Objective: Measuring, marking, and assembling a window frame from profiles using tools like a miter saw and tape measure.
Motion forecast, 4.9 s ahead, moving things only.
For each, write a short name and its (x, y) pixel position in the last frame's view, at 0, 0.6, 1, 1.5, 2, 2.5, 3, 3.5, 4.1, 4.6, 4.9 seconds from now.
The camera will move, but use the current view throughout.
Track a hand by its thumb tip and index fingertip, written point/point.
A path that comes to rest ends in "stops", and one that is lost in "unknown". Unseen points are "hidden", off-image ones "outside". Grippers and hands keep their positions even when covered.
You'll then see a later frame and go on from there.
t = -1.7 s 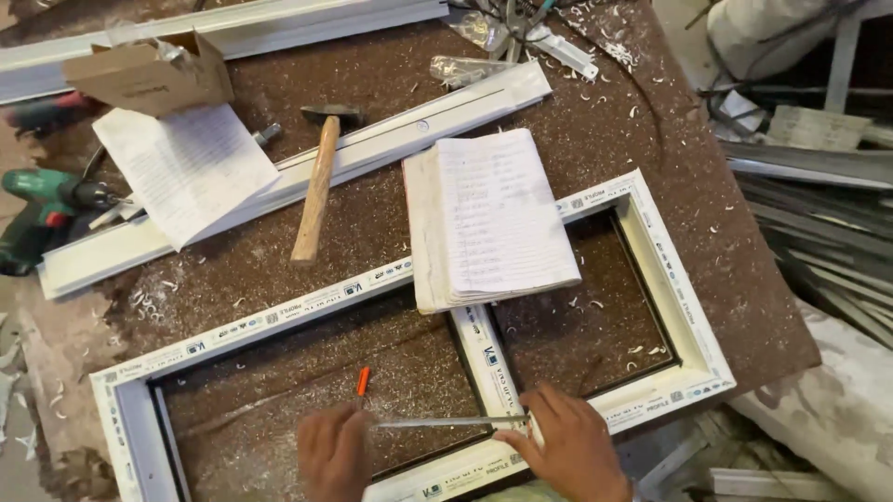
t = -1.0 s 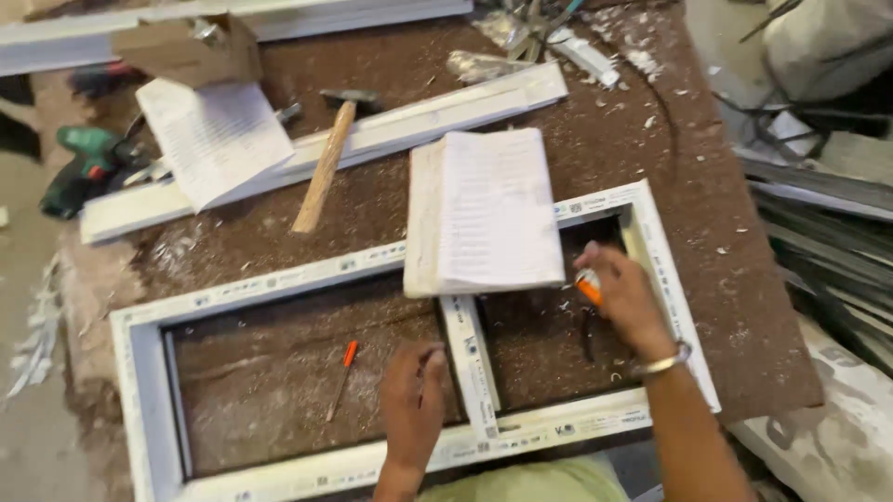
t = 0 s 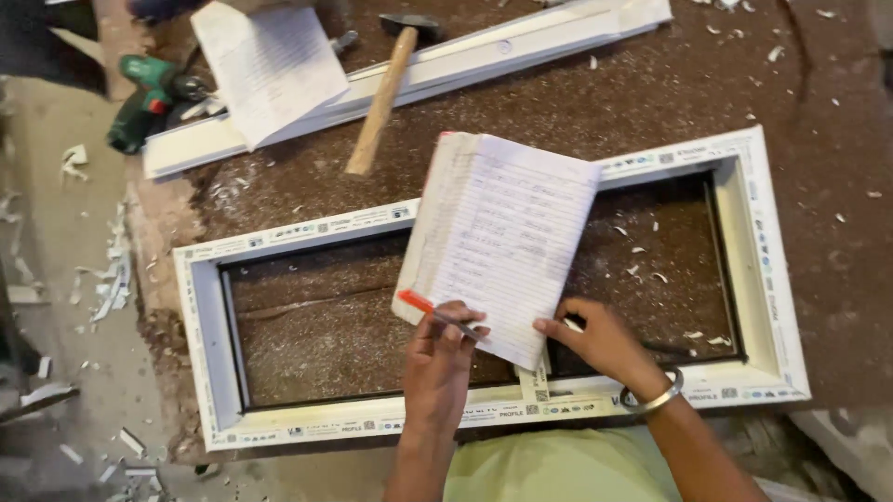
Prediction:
pen with orange cap: (440, 315) (501, 296) (537, 301) (554, 343) (523, 345) (531, 339) (435, 283) (516, 315) (513, 301) (506, 306) (518, 298)
orange and white tape measure: (573, 325) (616, 273) (608, 317) (598, 341) (616, 352) (601, 350) (615, 298) (589, 260) (587, 254) stops
left hand: (461, 325)/(466, 313) (514, 290)/(516, 279) (541, 313)/(544, 315) (560, 347)/(566, 337) (500, 354)/(505, 346) (503, 350)/(507, 341) (460, 326)/(461, 315) (535, 275)/(525, 266) (530, 267)/(526, 265) (529, 270)/(525, 269) (535, 266)/(531, 265)
right hand: (541, 323)/(552, 322) (585, 262)/(604, 249) (596, 291)/(590, 295) (573, 334)/(582, 339) (605, 318)/(599, 333) (594, 317)/(583, 334) (620, 267)/(597, 270) (556, 260)/(554, 244) (554, 257)/(552, 237) stops

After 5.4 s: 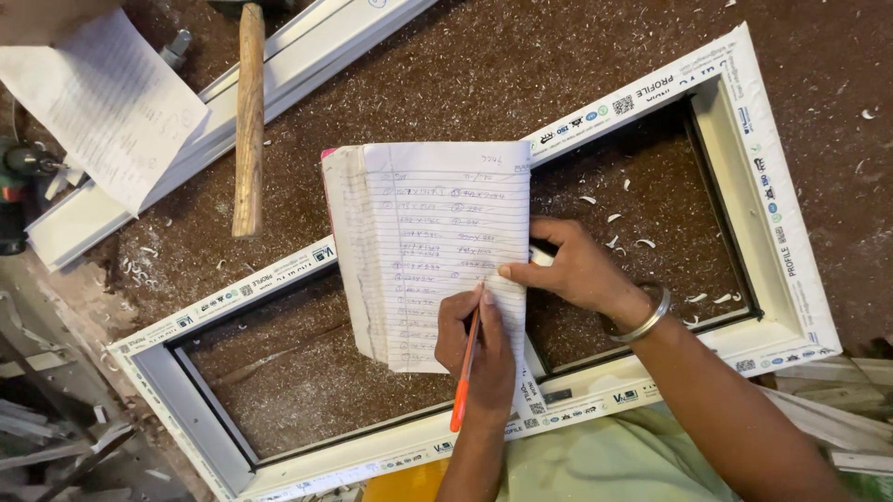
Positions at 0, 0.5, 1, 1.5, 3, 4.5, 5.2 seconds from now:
lined notebook: (428, 254) (428, 254) (428, 254) (428, 254) (428, 254) (646, 216) (636, 253)
pen with orange cap: (469, 357) (461, 363) (466, 359) (476, 359) (467, 355) (375, 462) outside
orange and white tape measure: (541, 254) (540, 257) (539, 256) (539, 256) (540, 254) (789, 238) outside
left hand: (486, 296)/(480, 295) (482, 301)/(478, 300) (485, 297)/(481, 298) (491, 298)/(487, 298) (485, 296)/(483, 295) (387, 407)/(406, 388) outside
right hand: (507, 271)/(500, 241) (505, 274)/(499, 243) (503, 270)/(497, 243) (505, 271)/(496, 245) (505, 271)/(498, 247) (738, 249)/(766, 226) outside/(571, 495)

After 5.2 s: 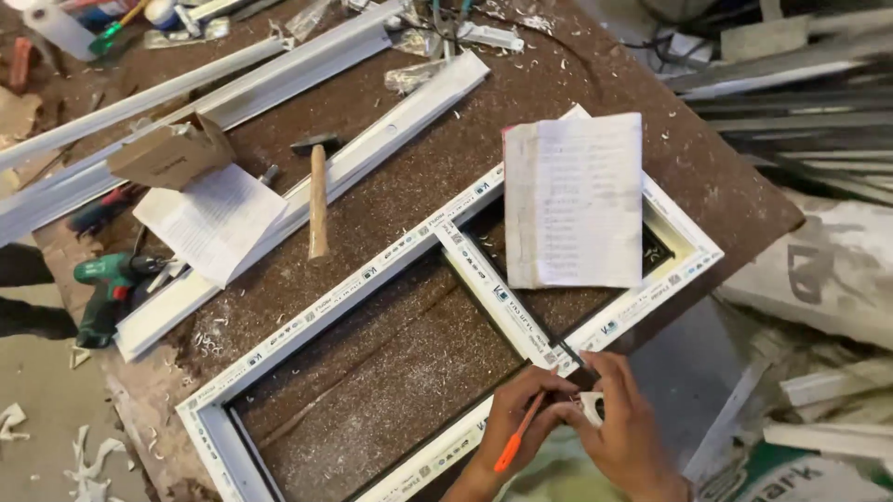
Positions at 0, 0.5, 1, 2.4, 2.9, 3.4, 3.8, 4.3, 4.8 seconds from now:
pen with orange cap: (520, 430) (427, 352) (429, 333) (423, 263) (418, 247) stops
orange and white tape measure: (590, 406) (505, 362) (612, 459) (557, 391) (562, 380) (557, 375) stops
left hand: (568, 403)/(568, 387) (456, 316)/(455, 308) (443, 296)/(444, 285) (426, 234)/(423, 227) (428, 223)/(429, 222) stops

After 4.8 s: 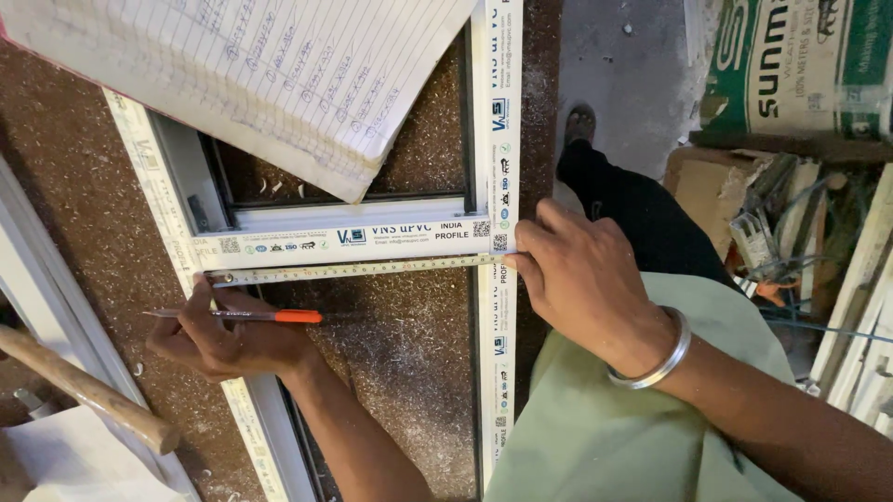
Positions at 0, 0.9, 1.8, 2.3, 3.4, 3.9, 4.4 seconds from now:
pen with orange cap: (234, 315) (236, 312) (322, 439) outside outside outside outside
orange and white tape measure: (519, 258) (524, 256) (580, 369) outside outside stops
left hand: (205, 280)/(206, 281) (205, 278)/(206, 279) (260, 417)/(249, 420) outside outside outside outside
right hand: (509, 256)/(525, 248) (514, 255)/(529, 247) (552, 356)/(573, 346) outside outside outside outside

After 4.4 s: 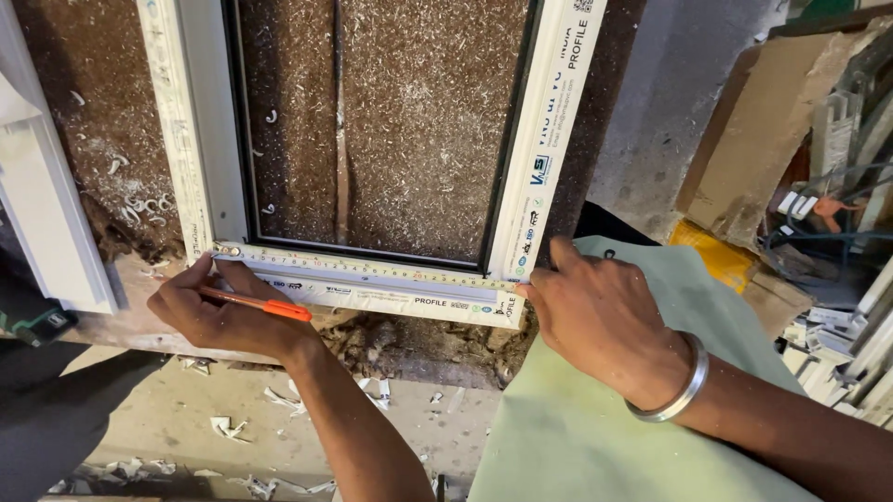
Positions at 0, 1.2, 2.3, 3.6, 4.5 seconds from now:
pen with orange cap: (251, 301) (269, 310) outside outside outside
orange and white tape measure: (533, 289) (573, 242) outside hidden hidden
left hand: (211, 265)/(217, 269) (205, 257)/(220, 270) outside outside outside
right hand: (527, 294)/(545, 294) (567, 241)/(597, 246) outside unknown

